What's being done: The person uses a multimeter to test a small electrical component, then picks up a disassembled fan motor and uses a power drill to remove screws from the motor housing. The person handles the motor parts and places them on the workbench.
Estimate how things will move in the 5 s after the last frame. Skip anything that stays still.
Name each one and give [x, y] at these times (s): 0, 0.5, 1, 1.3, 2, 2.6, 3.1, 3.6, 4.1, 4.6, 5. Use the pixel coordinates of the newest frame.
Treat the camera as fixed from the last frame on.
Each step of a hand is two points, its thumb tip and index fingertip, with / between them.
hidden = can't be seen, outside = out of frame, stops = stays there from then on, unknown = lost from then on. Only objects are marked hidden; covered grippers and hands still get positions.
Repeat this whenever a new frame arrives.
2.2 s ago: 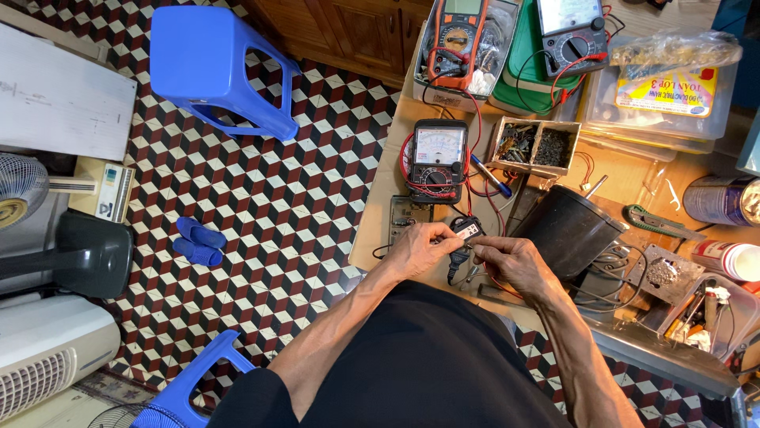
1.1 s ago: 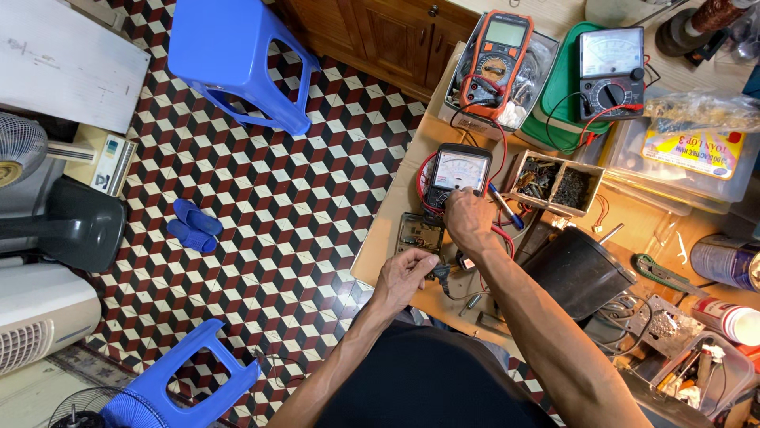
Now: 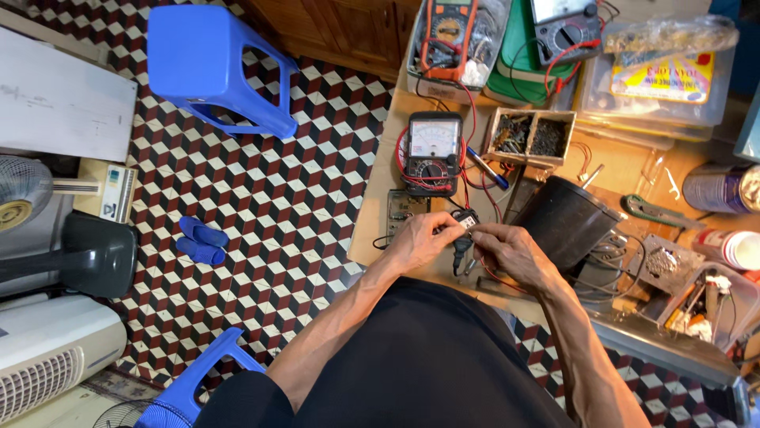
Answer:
right hand: [479, 236]/[468, 237] [468, 235]/[464, 252] [468, 239]/[458, 242] [469, 239]/[456, 239] [466, 237]/[455, 243] [465, 235]/[455, 244] [463, 238]/[454, 244] [467, 240]/[455, 244] stops

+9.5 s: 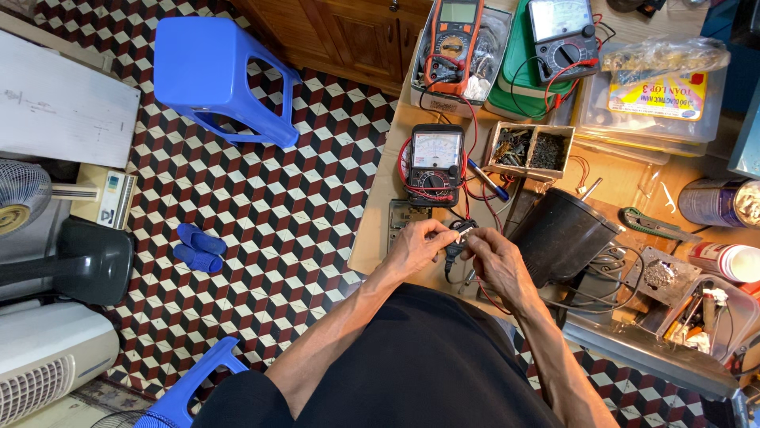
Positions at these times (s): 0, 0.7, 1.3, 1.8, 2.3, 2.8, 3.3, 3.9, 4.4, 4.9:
red multimeter probe: [477, 272] [468, 264] [468, 262] [467, 262] stops
black multimeter probe: [433, 235] [428, 259] [430, 257] [431, 259] [447, 242] [478, 246] [483, 249] [488, 250] [486, 244] [486, 242]
left hand: [455, 234]/[452, 237] [452, 227]/[450, 238] [452, 226]/[451, 236] [451, 225]/[453, 238] [449, 225]/[450, 237] stops
right hand: [475, 240]/[465, 242] [461, 240]/[463, 245] [458, 239]/[461, 246] [460, 236]/[461, 243] [460, 235]/[456, 235] [463, 236]/[459, 232] [491, 238]/[488, 239] [493, 230]/[491, 230] [493, 226]/[491, 228] [493, 223]/[490, 225]

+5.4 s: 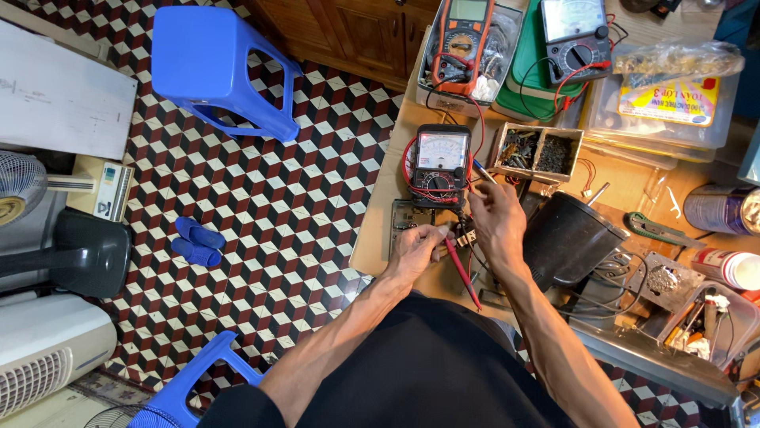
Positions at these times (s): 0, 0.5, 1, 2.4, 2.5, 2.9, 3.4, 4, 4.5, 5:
left hand: [445, 229]/[450, 241] [436, 228]/[442, 240] [436, 226]/[440, 239] [437, 230]/[443, 244] [436, 230]/[441, 244] [435, 231]/[441, 245] [435, 231]/[441, 247] [436, 232]/[441, 245] stops
right hand: [471, 195]/[480, 187] [455, 168]/[468, 162] [457, 167]/[468, 162] [457, 166]/[468, 163] [456, 165]/[468, 163] [455, 165]/[468, 164] [456, 165]/[468, 164] [461, 168]/[467, 167] [436, 169]/[437, 167] [435, 194]/[430, 177]

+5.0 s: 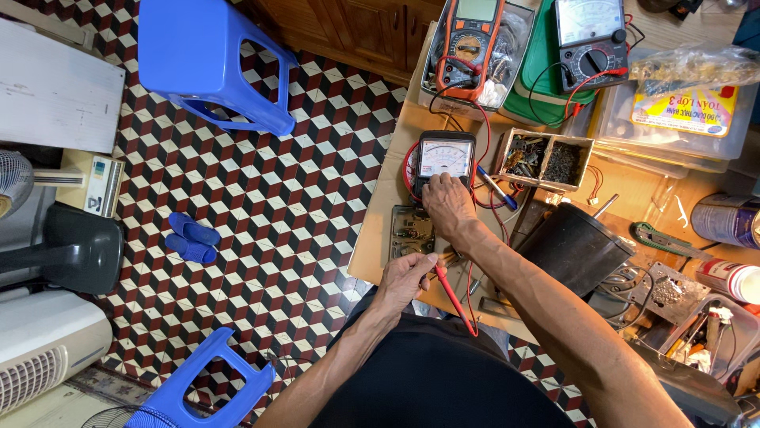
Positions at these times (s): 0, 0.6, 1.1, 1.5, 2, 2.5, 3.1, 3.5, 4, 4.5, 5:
red multimeter probe: [454, 297] [464, 300] [487, 295] [489, 273] [505, 273] [499, 283] [501, 291] [500, 290] [487, 272] [514, 297] [536, 308]
left hand: [434, 257]/[442, 269] [449, 258]/[453, 270] [467, 258]/[471, 260] [473, 264]/[477, 261] [441, 241]/[443, 243] [446, 201]/[432, 212] [448, 205]/[440, 213] [453, 202]/[435, 200] [430, 248]/[433, 266] [480, 247]/[477, 254] [485, 233]/[476, 245]
right hand: [439, 211]/[434, 193] [485, 258]/[466, 263] [493, 272]/[483, 260] [487, 271]/[482, 254] [498, 272]/[492, 264] [487, 280]/[482, 276] [490, 290]/[483, 286] [494, 288]/[489, 288] [477, 269]/[485, 264] [499, 291]/[497, 287] [519, 300]/[518, 300]

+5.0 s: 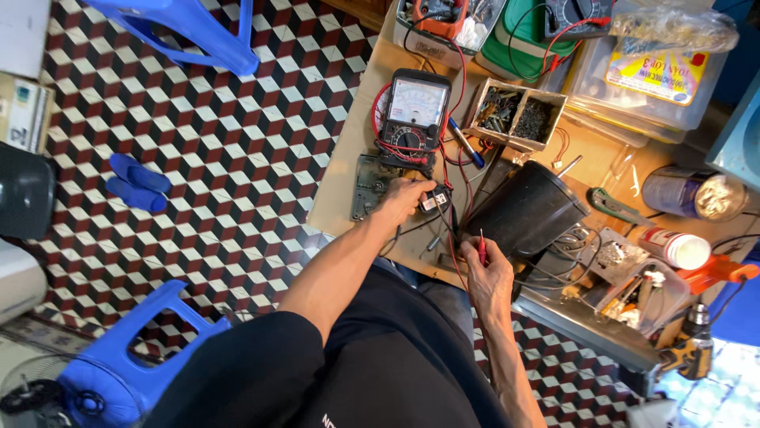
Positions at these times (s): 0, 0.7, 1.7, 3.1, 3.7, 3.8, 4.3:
red multimeter probe: [482, 251] [535, 236] [544, 264] [531, 264] hidden hidden hidden
black multimeter probe: [394, 213] [394, 213] hidden [470, 251] [466, 247] [464, 247] [455, 237]
dark power plug with cord: hidden [515, 218] [515, 242] [496, 246] [481, 244] [480, 246] [470, 252]
left hand: [441, 176]/[432, 188] [494, 252]/[482, 244] [485, 226]/[485, 228] [488, 231]/[483, 229] [479, 229]/[473, 227] [479, 230]/[472, 228] [472, 238]/[464, 234]
right hand: [467, 242]/[466, 244] [514, 228]/[508, 226] [520, 252]/[504, 246] [505, 255]/[489, 249] [554, 240]/[527, 222] [534, 240]/[513, 224] [495, 253]/[480, 238]

